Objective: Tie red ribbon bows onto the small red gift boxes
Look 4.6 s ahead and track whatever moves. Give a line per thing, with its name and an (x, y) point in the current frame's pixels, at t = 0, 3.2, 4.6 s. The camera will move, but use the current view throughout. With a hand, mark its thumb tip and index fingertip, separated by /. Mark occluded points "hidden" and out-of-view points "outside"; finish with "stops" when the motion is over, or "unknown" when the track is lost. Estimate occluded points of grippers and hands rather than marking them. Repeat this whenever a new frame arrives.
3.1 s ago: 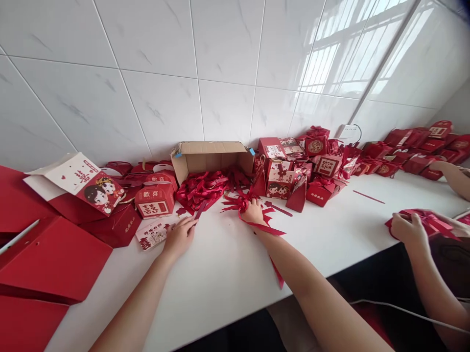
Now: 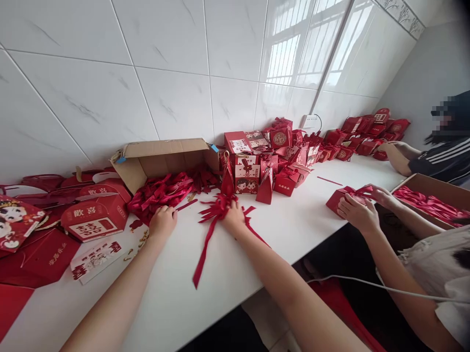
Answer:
bunch of red ribbon bows: (222, 208) (282, 282) (242, 218)
left hand: (175, 211)/(174, 214) (171, 212)/(166, 210) outside
right hand: (228, 214)/(228, 208) (279, 297)/(288, 297) (233, 221)/(231, 213)

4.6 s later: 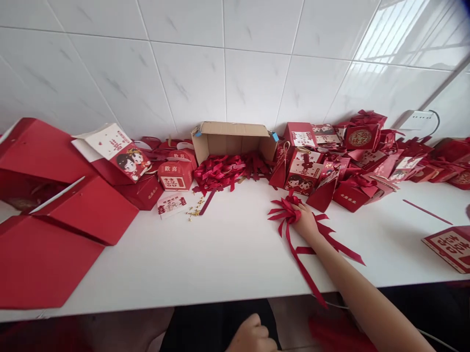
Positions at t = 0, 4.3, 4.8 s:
bunch of red ribbon bows: (289, 211) (217, 163) (219, 167)
right hand: (279, 211)/(279, 203) (227, 161)/(231, 154) (246, 230)/(235, 223)

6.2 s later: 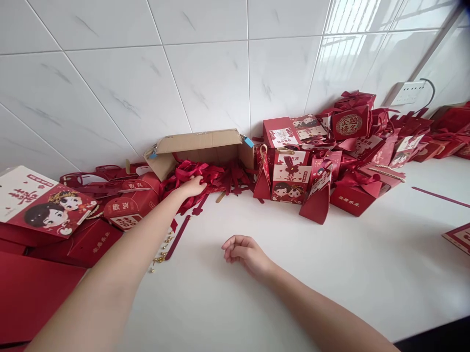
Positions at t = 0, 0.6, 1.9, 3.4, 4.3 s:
bunch of red ribbon bows: (192, 178) (191, 187) stops
red handle strip: (177, 238) (177, 238) (208, 232) (235, 196) (236, 196)
left hand: (208, 187)/(206, 183) (140, 301)/(142, 287) (216, 245)/(209, 228) (229, 205)/(220, 200) (224, 198)/(221, 194)
right hand: (232, 256)/(225, 250) (230, 258)/(224, 255) (229, 260)/(223, 257) (236, 244)/(230, 239) (237, 244)/(231, 240)

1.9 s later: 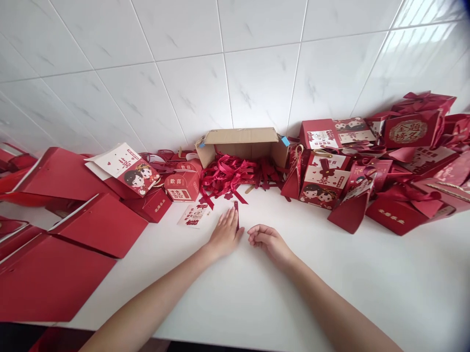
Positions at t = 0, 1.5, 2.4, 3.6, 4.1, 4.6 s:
red handle strip: (236, 214) (264, 187) (265, 187) (254, 201) stops
left hand: (242, 226)/(237, 211) (257, 195)/(249, 190) (252, 188)/(250, 185) outside/(86, 348) unknown
right hand: (254, 238)/(250, 234) (262, 227)/(257, 222) (262, 227)/(257, 223) outside unknown

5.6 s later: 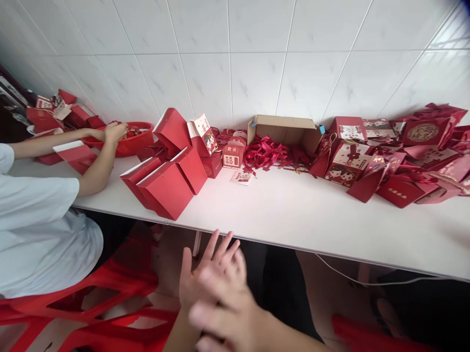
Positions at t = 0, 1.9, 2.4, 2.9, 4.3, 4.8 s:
plain red gift box: (167, 191) (167, 191) (167, 191) hidden (267, 189) (266, 190)
white illustrated wedding card: (242, 178) (242, 178) (242, 178) (242, 178) (273, 183) (271, 185)
left hand: (190, 248)/(217, 229) (278, 248)/(291, 239) (163, 172)/(149, 166) unknown
right hand: (194, 345)/(177, 308) (280, 222)/(277, 238) (333, 225)/(333, 228) (304, 208)/(306, 203) (281, 174)/(280, 171) (290, 176)/(287, 168)

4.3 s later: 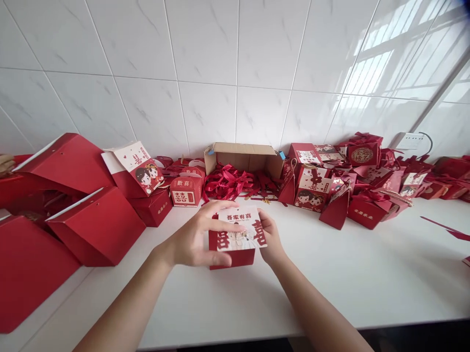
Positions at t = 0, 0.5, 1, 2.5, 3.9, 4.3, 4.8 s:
white illustrated wedding card: (241, 229) (239, 230) (235, 233) stops
red handle strip: (261, 199) (261, 199) (261, 199) (261, 199) (217, 205) (212, 209) (212, 208)
left hand: (230, 252)/(243, 228) (230, 226)/(230, 214) (231, 222)/(229, 215) (229, 222)/(226, 216) (229, 227)/(230, 213) (228, 223)/(226, 203) (228, 223)/(225, 202)
right hand: (247, 220)/(246, 215) (260, 220)/(255, 210) (246, 218)/(244, 216) (276, 235)/(272, 237) (240, 200)/(237, 201) (254, 185)/(252, 185) (259, 196)/(261, 195)

